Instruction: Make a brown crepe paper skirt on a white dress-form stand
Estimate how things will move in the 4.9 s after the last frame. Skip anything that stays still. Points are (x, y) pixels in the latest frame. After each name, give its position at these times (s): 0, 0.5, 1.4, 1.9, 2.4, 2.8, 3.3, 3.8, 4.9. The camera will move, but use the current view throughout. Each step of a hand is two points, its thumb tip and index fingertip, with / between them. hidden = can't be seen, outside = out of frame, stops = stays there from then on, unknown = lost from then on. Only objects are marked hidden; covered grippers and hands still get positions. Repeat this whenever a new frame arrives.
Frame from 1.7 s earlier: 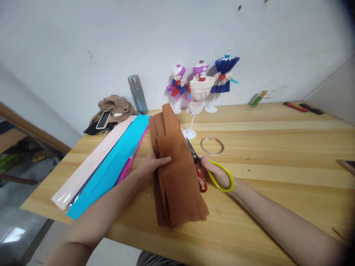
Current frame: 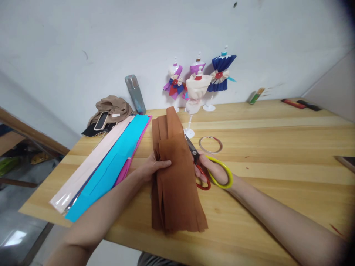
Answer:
scissors with red and yellow handles: (205, 165) (204, 164) (206, 162) (204, 158) (179, 189) (179, 191) (183, 190) (181, 212) (179, 216)
large folded brown crepe paper sheet: (168, 166) (168, 166) (168, 167) (164, 162) (155, 150) (157, 153) (156, 152) hidden (101, 137)
small brown crepe paper piece: (179, 184) (179, 184) (178, 185) (177, 175) (172, 160) (171, 159) (168, 158) (155, 163) (151, 187)
left hand: (174, 163)/(170, 146) (173, 162)/(170, 146) (173, 163)/(171, 151) (169, 154)/(165, 145) (167, 151)/(164, 143) (159, 145)/(159, 142) (143, 139)/(154, 138) unknown
right hand: (198, 153)/(192, 163) (198, 154)/(193, 162) (196, 154)/(194, 161) (193, 154)/(194, 157) (178, 189)/(176, 183) (182, 187)/(173, 186) (182, 187)/(176, 187) (184, 204)/(174, 208) (179, 209)/(175, 212)

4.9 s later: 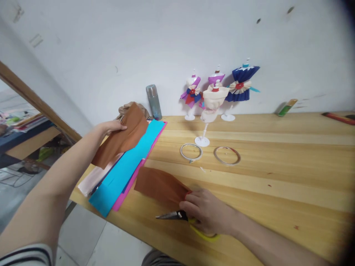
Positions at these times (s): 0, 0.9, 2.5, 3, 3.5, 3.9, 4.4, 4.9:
scissors with red and yellow handles: (189, 220) (188, 220) (203, 192) (220, 164) (223, 170) (224, 163) (217, 172) (210, 169)
large folded brown crepe paper sheet: (122, 137) hidden (126, 156) stops
small brown crepe paper piece: (163, 188) (162, 188) (173, 187) (194, 175) (195, 153) (188, 154) (185, 161) (169, 147)
right hand: (189, 214)/(185, 215) (189, 215)/(183, 213) (192, 191)/(192, 188) (207, 163)/(208, 159) (211, 154)/(202, 161) (218, 152)/(218, 169) (202, 162)/(207, 177) (209, 163)/(195, 165)

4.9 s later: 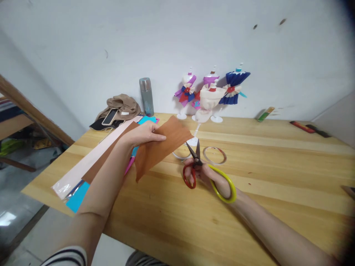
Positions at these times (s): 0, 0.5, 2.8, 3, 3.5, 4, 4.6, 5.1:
scissors with red and yellow handles: (203, 170) (212, 163) (192, 186) stops
small brown crepe paper piece: (162, 146) (183, 150) (173, 154) (178, 154) (185, 154) (184, 153) (187, 156) (186, 160)
left hand: (168, 139)/(166, 141) (189, 140)/(185, 139) (176, 138)/(182, 138) (177, 136)/(187, 136) (179, 139)/(186, 127) (187, 135)/(180, 138) (188, 137)/(180, 139) (183, 143)/(178, 143)
right hand: (202, 163)/(187, 164) (196, 163)/(197, 154) (194, 170)/(192, 171) (201, 142)/(199, 132) (193, 135)/(198, 139) (193, 136)/(199, 142) (190, 141)/(197, 144) (186, 145)/(193, 147)

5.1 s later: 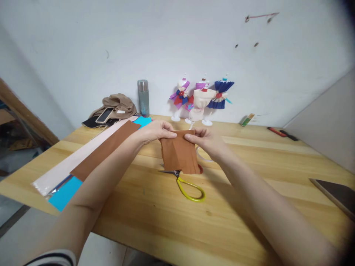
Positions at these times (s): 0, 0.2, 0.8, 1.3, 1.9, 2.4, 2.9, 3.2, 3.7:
small brown crepe paper piece: (180, 152) (179, 152) (179, 151) (177, 147) (177, 140) (178, 137) (180, 125) (180, 123) (181, 127)
left hand: (178, 137)/(173, 137) (178, 138)/(172, 138) (180, 139)/(175, 140) (179, 141)/(177, 139) (178, 133)/(175, 132) (178, 127)/(175, 132) (174, 116)/(172, 121) (174, 115)/(173, 119) (175, 118)/(173, 121)
right hand: (181, 137)/(187, 140) (181, 137)/(186, 140) (179, 142)/(179, 141) (178, 144)/(178, 145) (181, 137)/(181, 145) (187, 134)/(190, 139) (187, 127)/(183, 127) (180, 134)/(182, 132) (186, 128)/(185, 127)

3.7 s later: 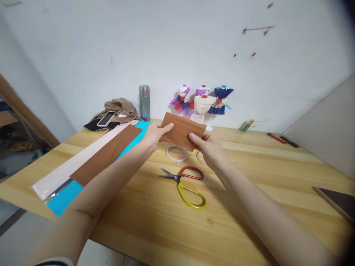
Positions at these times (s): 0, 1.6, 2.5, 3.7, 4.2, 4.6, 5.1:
scissors with red and yellow handles: (186, 183) (186, 183) (183, 184) (195, 122) (218, 122) (221, 121) (218, 121)
small brown crepe paper piece: (183, 132) (179, 138) (171, 126) (175, 123) (183, 131) (188, 138) (187, 140)
left hand: (177, 123)/(174, 126) (174, 124)/(171, 128) (163, 113)/(162, 116) (165, 110)/(164, 113) (172, 120)/(171, 117) (176, 124)/(178, 129) (181, 129)/(179, 133)
right hand: (187, 134)/(186, 132) (192, 133)/(194, 133) (188, 185)/(183, 176) (194, 129)/(190, 135) (200, 126)/(207, 127) (198, 130)/(209, 128) (196, 130)/(208, 127)

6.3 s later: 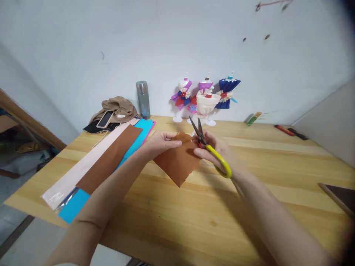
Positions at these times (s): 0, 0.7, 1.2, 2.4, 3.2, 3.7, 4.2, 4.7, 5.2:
small brown crepe paper piece: (179, 159) (175, 156) (176, 156) (175, 156) (174, 156) (172, 156) (172, 160) (172, 162) (173, 164)
left hand: (186, 144)/(188, 144) (183, 143)/(183, 143) (182, 143)/(184, 143) (181, 142)/(178, 146) (182, 143)/(181, 145) (181, 144)/(181, 145) (182, 150)/(180, 153) (182, 151)/(181, 153) (184, 152)/(176, 154)

